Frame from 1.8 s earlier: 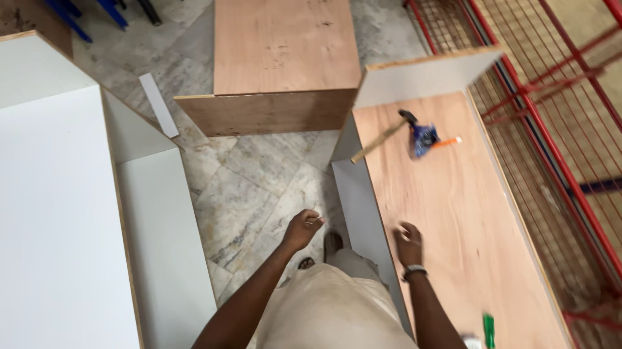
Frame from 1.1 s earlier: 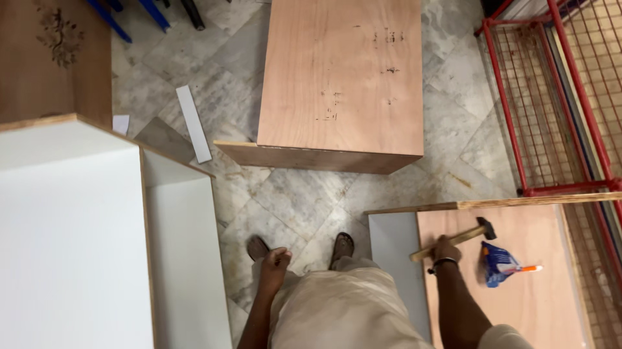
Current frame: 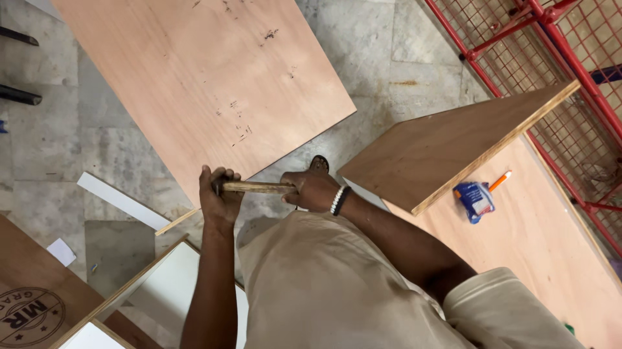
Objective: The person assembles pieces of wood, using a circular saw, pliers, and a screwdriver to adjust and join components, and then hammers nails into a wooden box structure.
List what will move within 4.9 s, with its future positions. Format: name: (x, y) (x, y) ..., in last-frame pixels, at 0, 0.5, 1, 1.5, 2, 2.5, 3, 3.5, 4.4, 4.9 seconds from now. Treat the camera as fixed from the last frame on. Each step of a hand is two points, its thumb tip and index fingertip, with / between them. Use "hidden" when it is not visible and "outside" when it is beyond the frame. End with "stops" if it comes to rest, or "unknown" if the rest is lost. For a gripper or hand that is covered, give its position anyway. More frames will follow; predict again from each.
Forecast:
hammer with pale wooden handle: (255, 187) (308, 117) (420, 81) outside outside outside outside outside outside outside
left hand: (202, 167)/(223, 172) (259, 122)/(269, 126) (272, 109)/(266, 119) (319, 82)/(310, 91) (333, 86)/(330, 102) (363, 4)/(360, 25) outside outside outside outside
right hand: (283, 202)/(287, 191) (330, 135)/(329, 136) (398, 100)/(408, 110) (409, 26)/(419, 26) outside outside outside outside outside outside

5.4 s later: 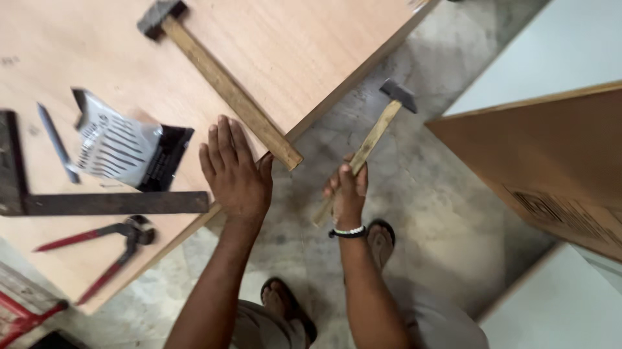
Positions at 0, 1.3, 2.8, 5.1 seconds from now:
hammer with pale wooden handle: (369, 145) (303, 147) (225, 272) hidden
left hand: (274, 153)/(230, 122) (280, 149)/(228, 109) (109, 296)/(119, 261) (120, 288)/(94, 291)
right hand: (343, 166)/(343, 160) (282, 163)/(279, 163) (234, 273)/(230, 261) unknown

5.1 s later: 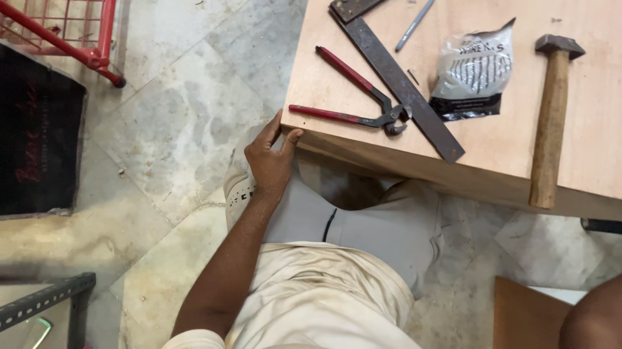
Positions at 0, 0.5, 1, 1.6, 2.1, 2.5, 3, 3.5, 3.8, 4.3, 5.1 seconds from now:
hammer with pale wooden handle: hidden hidden hidden outside (466, 248) (412, 195) (377, 202) (379, 200) (375, 208) (397, 180) (396, 187)
left hand: (300, 129)/(279, 108) (297, 129)/(285, 111) (296, 128)/(288, 112) (315, 130)/(296, 107) (312, 127)/(291, 108) (321, 134)/(284, 102) (320, 138)/(293, 106) (332, 134)/(301, 115) stops

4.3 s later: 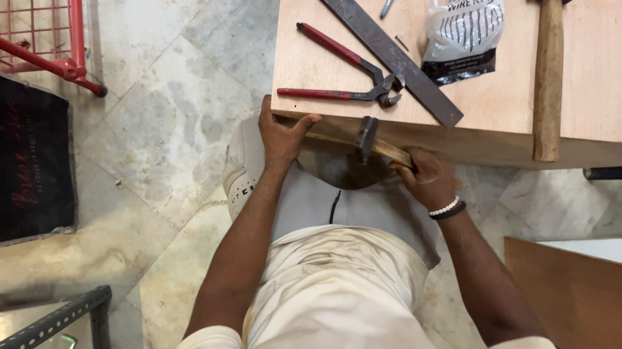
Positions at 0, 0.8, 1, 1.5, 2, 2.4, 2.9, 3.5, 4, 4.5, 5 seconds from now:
hammer with pale wooden handle: (395, 155) (394, 162) (382, 196) (380, 199) (379, 188) (385, 192) (531, 92) (524, 86) (523, 81) stops
small wire nail: (401, 43) (401, 43) (401, 43) (401, 43) (401, 43) (401, 43) (401, 43) hidden hidden hidden (299, 101)
left hand: (322, 117)/(288, 101) (322, 117)/(290, 100) (321, 116)/(289, 101) (321, 121)/(278, 97) (294, 118)/(268, 103) (285, 116)/(269, 100) (244, 103)/(258, 110) (395, 28)/(396, 26) (329, 76)/(328, 71) (311, 81)/(309, 80) (300, 100)/(296, 96)
right hand: (395, 170)/(404, 164) (388, 171)/(404, 164) (389, 198)/(394, 182) (372, 207)/(382, 195) (369, 196)/(384, 192) (388, 205)/(393, 198) (517, 92)/(514, 83) (511, 84)/(510, 91) (509, 84)/(505, 89) (511, 84)/(512, 81) (511, 89)/(512, 87)

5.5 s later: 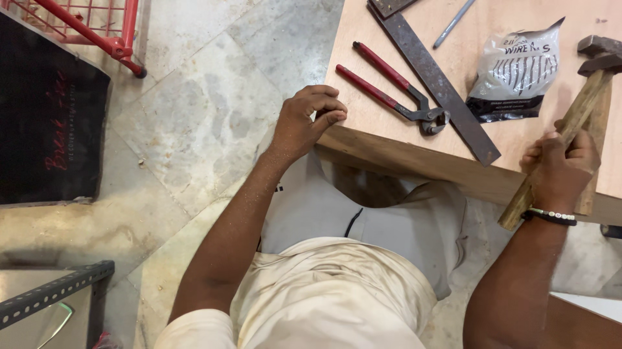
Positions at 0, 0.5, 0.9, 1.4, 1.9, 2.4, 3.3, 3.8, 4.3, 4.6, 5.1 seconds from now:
hammer with pale wooden handle: (568, 128) (405, 153) (401, 140) (425, 156) (400, 172) (393, 161) (445, 134) (380, 156) (386, 157) (392, 159) (395, 151)
left hand: (345, 115)/(342, 109) (346, 121)/(342, 115) (344, 121)/(341, 114) (346, 146)/(313, 105) (327, 124)/(317, 114) (338, 126)/(333, 120) (338, 125)/(332, 120) (337, 127)/(333, 121) (336, 125)/(333, 113) (337, 132)/(314, 110) (332, 122)/(322, 99)
right hand: (551, 137)/(553, 130) (417, 184)/(418, 158) (403, 172)/(408, 138) (424, 179)/(417, 153) (400, 195)/(392, 176) (391, 192)/(390, 157) (414, 171)/(421, 150) (396, 178)/(399, 155) (392, 185)/(390, 155) (392, 186)/(391, 154) (402, 183)/(407, 156)

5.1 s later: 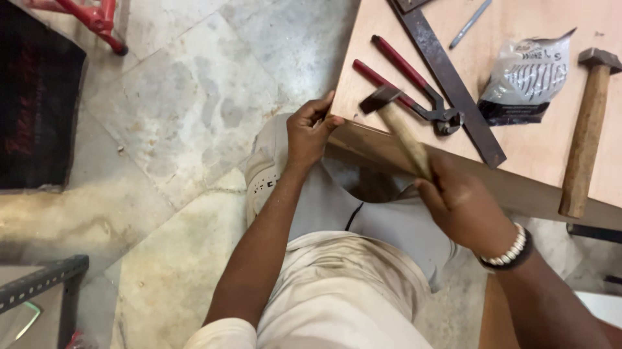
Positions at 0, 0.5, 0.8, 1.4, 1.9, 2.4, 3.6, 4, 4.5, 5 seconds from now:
hammer with pale wooden handle: (413, 150) (461, 143) (447, 143) (410, 148) (436, 140) (430, 133) (412, 134) (484, 204) (497, 237) (564, 276)
left hand: (345, 116)/(333, 91) (341, 115)/(330, 105) (342, 119)/(328, 106) (322, 109)/(339, 111) (308, 93)/(351, 110) (311, 91)/(346, 102) (355, 121)/(349, 108) (342, 118)/(337, 93) (390, 144)/(381, 123) (510, 187)/(545, 156)
right hand: (419, 184)/(424, 156) (436, 179)/(449, 161) (442, 181)/(450, 164) (417, 177)/(426, 149) (420, 170)/(432, 157) (428, 165)/(429, 147) (405, 155)/(405, 141) (472, 214)/(471, 197) (489, 235)/(483, 224) (562, 270)/(562, 264)

